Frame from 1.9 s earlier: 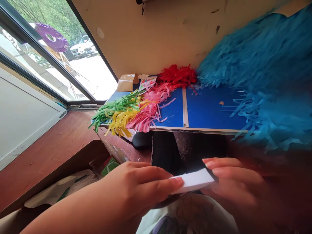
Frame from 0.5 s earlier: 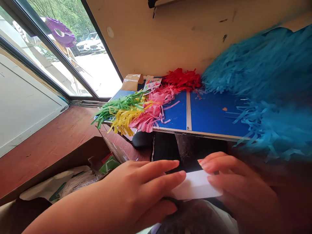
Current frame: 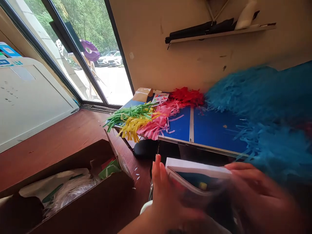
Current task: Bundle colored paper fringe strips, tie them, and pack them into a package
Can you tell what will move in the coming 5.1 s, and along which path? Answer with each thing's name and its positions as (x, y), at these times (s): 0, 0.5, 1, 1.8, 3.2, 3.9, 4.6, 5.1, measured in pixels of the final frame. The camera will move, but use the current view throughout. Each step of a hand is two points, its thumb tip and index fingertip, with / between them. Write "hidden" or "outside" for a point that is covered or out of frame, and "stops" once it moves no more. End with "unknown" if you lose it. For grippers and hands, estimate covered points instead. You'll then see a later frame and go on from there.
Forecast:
clear plastic package with printed tassel garland card: (200, 189) (201, 177) (187, 197) (186, 198) (183, 201) (178, 179) (176, 175) (175, 175)
left hand: (203, 216)/(165, 161) (215, 202)/(205, 142) (207, 232)/(205, 170) (202, 226)/(202, 167) outside/(208, 182) (199, 199)/(202, 184) (199, 211)/(199, 194) (199, 212)/(200, 196)
right hand: (228, 175)/(230, 179) (235, 182)/(233, 181) (209, 182)/(202, 176) (215, 202)/(199, 183) outside/(206, 210) (214, 203)/(209, 195) (209, 199)/(204, 192) (207, 200)/(203, 192)

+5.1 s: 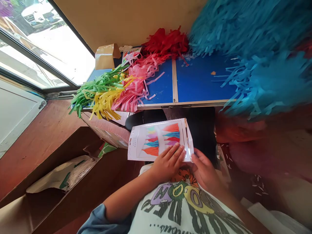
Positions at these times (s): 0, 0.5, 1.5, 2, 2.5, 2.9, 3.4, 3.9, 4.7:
left hand: (186, 164)/(185, 152) (181, 165)/(183, 152) (182, 165)/(185, 155) (181, 165)/(183, 155) (181, 165)/(184, 154) (181, 164)/(184, 154) (182, 162)/(183, 152) (180, 158)/(183, 149) (180, 157)/(185, 148)
right hand: (191, 153)/(188, 147) (190, 156)/(186, 148) (193, 153)/(189, 149) (190, 153)/(185, 149) (188, 152)/(185, 149) (190, 151)/(187, 149) (189, 149)/(185, 148) (187, 145)/(184, 145) (187, 146)/(191, 148)

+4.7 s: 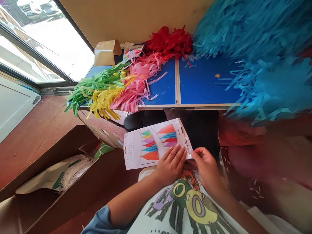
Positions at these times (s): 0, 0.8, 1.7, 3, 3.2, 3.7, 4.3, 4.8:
left hand: (182, 162)/(187, 152) (181, 156)/(181, 145) (178, 156)/(181, 147) (179, 160)/(180, 150) (178, 161)/(180, 151) (179, 160)/(181, 150) (176, 157)/(177, 147) (177, 160)/(179, 151)
right hand: (190, 150)/(193, 153) (185, 141)/(184, 137) (182, 137)/(177, 132) (186, 147)/(182, 142) (188, 154)/(183, 146) (186, 153)/(181, 144) (180, 171)/(181, 142) (188, 156)/(184, 151)

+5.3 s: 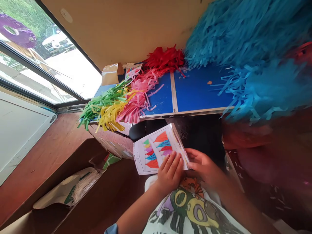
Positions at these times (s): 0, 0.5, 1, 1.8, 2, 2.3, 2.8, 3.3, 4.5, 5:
clear plastic package with printed tassel garland card: (160, 151) (161, 150) (159, 150) (173, 140) (176, 149) (184, 144) (198, 146) (193, 149) hidden outside
left hand: (181, 170)/(183, 161) (182, 171)/(184, 162) (179, 170)/(181, 161) (179, 136)/(172, 116) (175, 120)/(170, 108) (175, 112)/(168, 117) (181, 114)/(183, 106) (172, 120)/(173, 123) (184, 136)/(182, 131) (190, 151)/(187, 145)
right hand: (187, 165)/(181, 153) (185, 163)/(183, 152) (186, 161)/(179, 153) (208, 144)/(199, 131) (216, 144)/(199, 128) (211, 124)/(202, 116) (227, 126)/(219, 117) (227, 133)/(228, 129) unknown

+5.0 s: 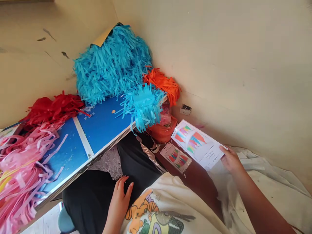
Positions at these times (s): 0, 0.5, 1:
clear plastic package with printed tassel garland card: (198, 144) (195, 159) (191, 153)
right hand: (218, 146)/(218, 145) (212, 158)/(210, 159) (198, 146)/(198, 147)

